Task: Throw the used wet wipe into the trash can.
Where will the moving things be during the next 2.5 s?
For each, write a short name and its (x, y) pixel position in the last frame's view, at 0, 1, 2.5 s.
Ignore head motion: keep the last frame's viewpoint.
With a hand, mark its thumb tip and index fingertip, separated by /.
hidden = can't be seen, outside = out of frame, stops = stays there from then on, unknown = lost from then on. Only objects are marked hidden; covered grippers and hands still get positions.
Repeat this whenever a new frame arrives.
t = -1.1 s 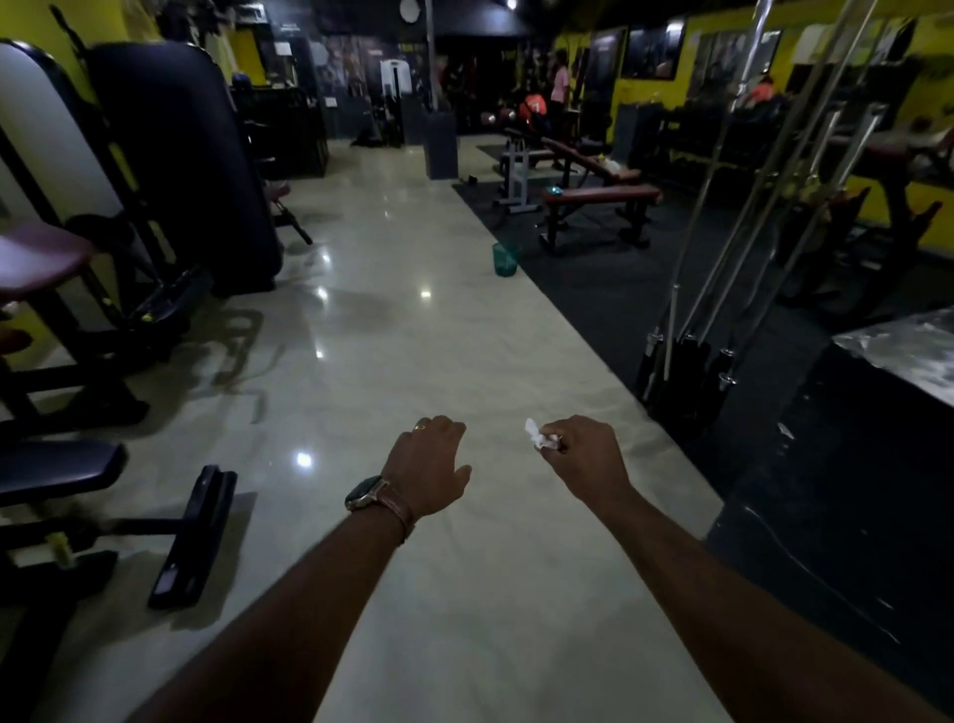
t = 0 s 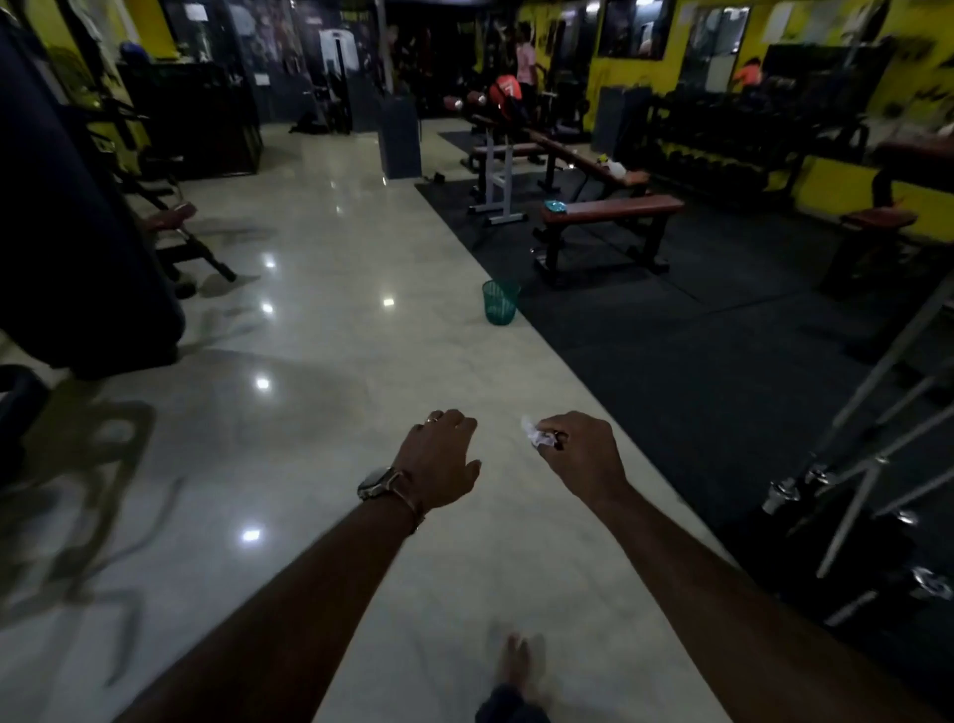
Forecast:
crumpled white wet wipe: (538, 435) (452, 214) (499, 228)
left hand: (479, 461)/(473, 421) (429, 226)/(429, 217) (480, 223)/(482, 227)
right hand: (533, 422)/(567, 447) (452, 214)/(456, 219) (497, 227)/(503, 229)

